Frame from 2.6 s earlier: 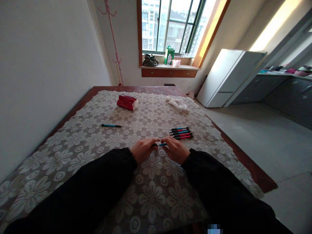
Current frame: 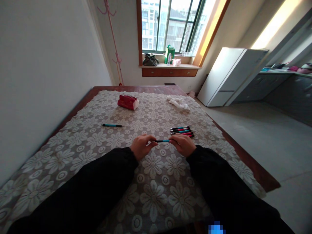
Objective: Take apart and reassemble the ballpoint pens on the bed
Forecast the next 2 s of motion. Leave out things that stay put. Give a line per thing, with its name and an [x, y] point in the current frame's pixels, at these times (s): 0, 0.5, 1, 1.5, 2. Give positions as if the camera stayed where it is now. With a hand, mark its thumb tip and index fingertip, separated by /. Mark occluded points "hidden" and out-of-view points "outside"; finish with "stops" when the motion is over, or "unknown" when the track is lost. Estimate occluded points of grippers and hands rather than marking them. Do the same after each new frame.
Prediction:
blue and black ballpoint pen: [165, 141] [165, 143] [166, 143] [187, 139] [183, 138]
left hand: [156, 142]/[155, 142] [157, 143]/[155, 143] [158, 144]/[155, 144] [127, 129]/[130, 123] [126, 127]/[127, 123]
right hand: [169, 140]/[168, 142] [169, 141]/[169, 147] [170, 143]/[169, 143] [190, 141]/[189, 138] [187, 139]/[186, 138]

